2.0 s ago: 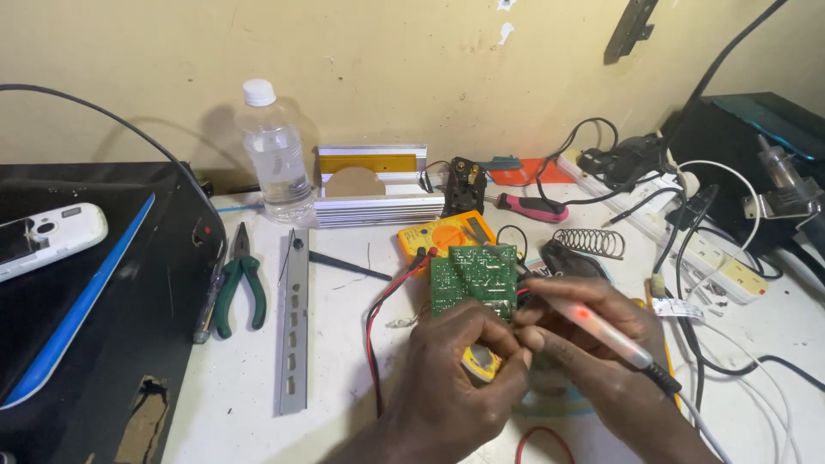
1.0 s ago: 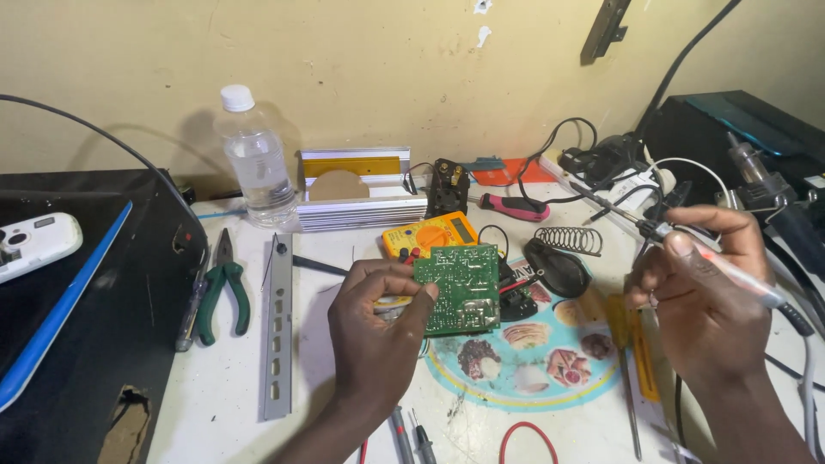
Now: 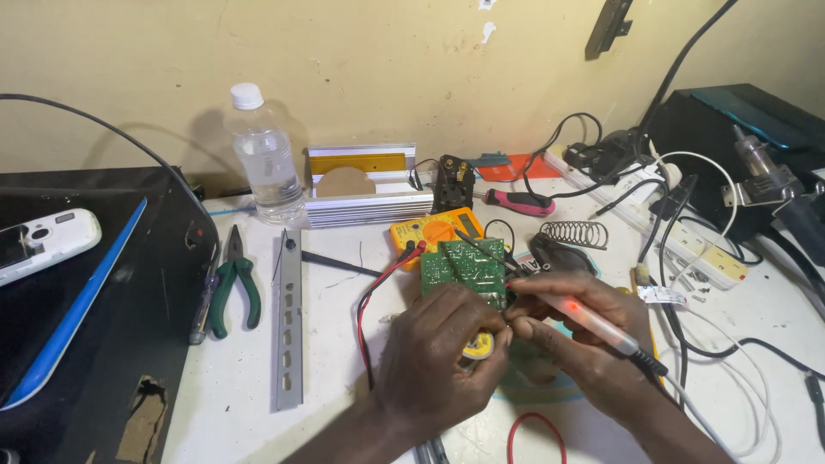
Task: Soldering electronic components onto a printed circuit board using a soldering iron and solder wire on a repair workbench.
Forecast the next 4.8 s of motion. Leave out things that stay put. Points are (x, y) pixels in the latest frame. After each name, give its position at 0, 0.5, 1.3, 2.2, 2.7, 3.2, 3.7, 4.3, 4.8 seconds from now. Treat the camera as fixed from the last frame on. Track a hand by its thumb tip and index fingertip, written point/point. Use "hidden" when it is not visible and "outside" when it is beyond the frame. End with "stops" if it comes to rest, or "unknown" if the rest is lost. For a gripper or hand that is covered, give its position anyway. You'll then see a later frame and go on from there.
soldering iron with clear handle: (580, 313) (577, 297) (609, 289) (640, 270) (622, 286) stops
solder wire spool with yellow label: (477, 347) (473, 326) (446, 314) (411, 293) stops
left hand: (506, 327)/(496, 332) (489, 332)/(502, 295) (471, 297)/(477, 292) (435, 277)/(439, 277) stops
right hand: (527, 329)/(523, 285) (528, 301)/(527, 266) (553, 290)/(550, 260) (616, 261)/(608, 254) (601, 281)/(596, 265) (595, 275)/(588, 264) (593, 281)/(590, 267) (590, 281)/(592, 265) (585, 288)/(604, 270)

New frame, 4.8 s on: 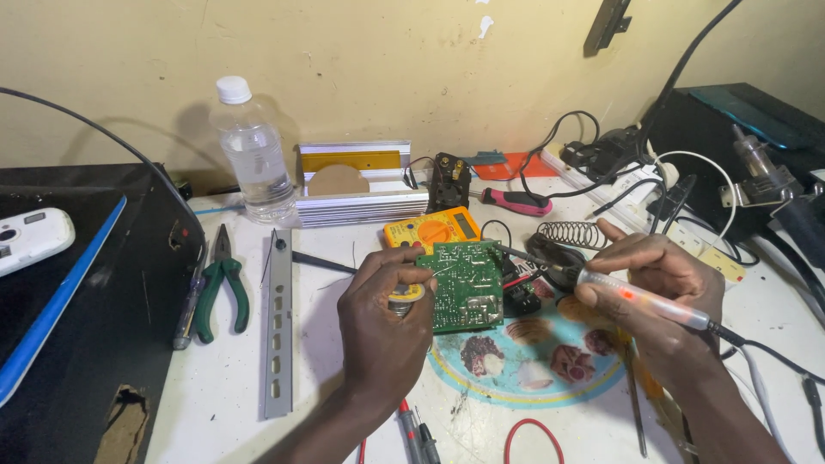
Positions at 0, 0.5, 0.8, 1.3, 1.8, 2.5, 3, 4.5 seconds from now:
soldering iron with clear handle: (619, 289) (606, 292) (605, 293) (603, 302) (622, 289) (608, 298) (611, 292) (618, 286)
right hand: (582, 291)/(602, 273) (570, 302)/(584, 279) (567, 305)/(583, 283) (561, 304)/(570, 287) (585, 289)/(602, 273) (567, 303)/(581, 282) (573, 293)/(588, 276) (579, 286)/(594, 268)

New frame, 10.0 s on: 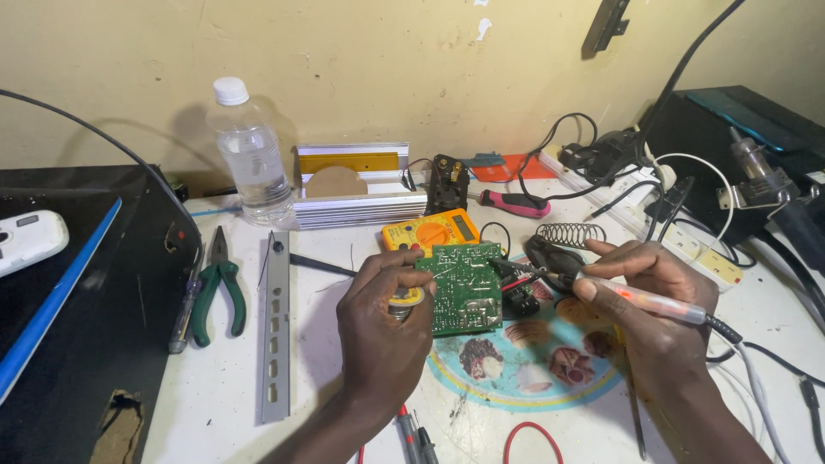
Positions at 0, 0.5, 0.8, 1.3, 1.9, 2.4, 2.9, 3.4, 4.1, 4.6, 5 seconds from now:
soldering iron with clear handle: (619, 291) (617, 290) (617, 292) (616, 293) (639, 292) (619, 294) (618, 295) (619, 300) (641, 292) (638, 293) (621, 285)
solder wire spool with yellow label: (405, 300) (405, 301) (405, 300) (405, 300) (405, 302) (406, 301) (407, 302) (408, 304) (408, 301) (438, 283) (444, 277)
left hand: (430, 287)/(435, 283) (428, 287)/(435, 283) (429, 288)/(436, 284) (428, 287)/(435, 283) (429, 287)/(436, 283) (430, 289)/(435, 284) (430, 289)/(434, 285) (431, 289)/(436, 283) (431, 288)/(437, 282) (449, 281)/(460, 278) (456, 276)/(462, 270)
right hand: (580, 282)/(593, 278) (579, 285)/(594, 276) (578, 285)/(592, 276) (579, 288)/(594, 278) (598, 279)/(610, 277) (582, 280)/(596, 279) (578, 280)/(594, 280) (579, 286)/(594, 286) (600, 276)/(615, 279) (600, 277)/(616, 281) (588, 270)/(603, 274)

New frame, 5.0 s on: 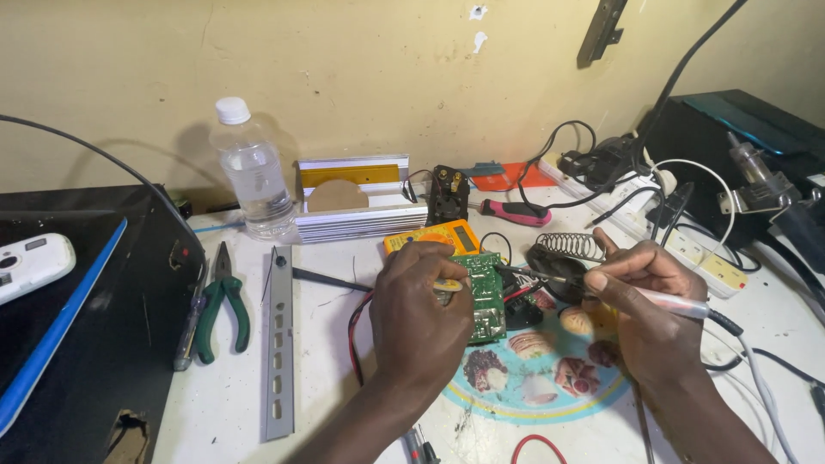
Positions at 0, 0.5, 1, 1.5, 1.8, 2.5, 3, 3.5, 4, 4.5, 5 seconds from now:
soldering iron with clear handle: (624, 293) (625, 293) (622, 295) (620, 292) (714, 279) (662, 275) (584, 307) (580, 305) (659, 272) (629, 290) (623, 289)
solder wire spool with yellow label: (446, 287) (450, 288) (452, 288) (443, 291) (437, 301) (461, 324) (483, 353) (466, 332) (452, 327) stops
green circuit board: (472, 298) (472, 298) (472, 298) (472, 298) (472, 298) (472, 298) (464, 288) (461, 283) (467, 292) stops
left hand: (458, 287)/(464, 281) (460, 287)/(468, 284) (461, 285)/(467, 283) (456, 285)/(465, 281) (460, 288)/(466, 285) (468, 296)/(482, 302) (504, 333)/(508, 309) (495, 325)/(487, 283) (467, 321)/(464, 275) stops
right hand: (591, 278)/(605, 282) (589, 277)/(603, 283) (586, 280)/(601, 282) (584, 280)/(599, 282) (707, 264)/(708, 272) (667, 244)/(628, 248) (532, 334)/(537, 280) (542, 308)/(536, 277) (644, 270)/(641, 260) (606, 282)/(607, 285) (603, 279)/(605, 284)

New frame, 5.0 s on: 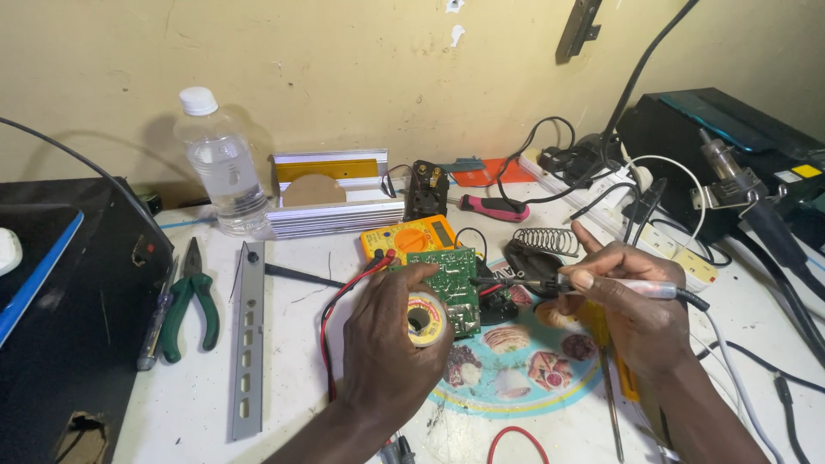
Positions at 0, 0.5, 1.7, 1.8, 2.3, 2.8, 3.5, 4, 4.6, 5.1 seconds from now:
soldering iron with clear handle: (596, 285) (596, 286) (595, 286) (596, 287) (597, 289) (706, 264) (617, 267) stops
solder wire spool with yellow label: (423, 320) (423, 320) (426, 320) (427, 320) (419, 319) (403, 307) (397, 307) (313, 267) (292, 283) (292, 283)
red and black multimeter probes: (397, 450) (397, 450) (397, 450) (397, 450) (397, 450) (397, 450) (397, 450) (397, 450) (432, 444) (461, 439)
slotted grey metal bar: (249, 339) (249, 339) (249, 339) (249, 339) (249, 339) (249, 339) (249, 339) (247, 340) (225, 343) (225, 343)
left hand: (437, 316)/(434, 270) (437, 316)/(435, 270) (438, 315)/(437, 271) (437, 313)/(437, 270) (432, 309)/(427, 275) (428, 297)/(409, 260) (426, 297)/(408, 263) (336, 278)/(313, 240) (398, 438)/(433, 436) (453, 441)/(465, 413)
right hand: (576, 275)/(578, 280) (576, 278)/(577, 279) (574, 278)/(579, 281) (574, 280)/(577, 281) (569, 281)/(573, 283) (673, 245)/(687, 253) (567, 279)/(596, 247) (501, 298)/(534, 309) outside (459, 428)/(463, 423)

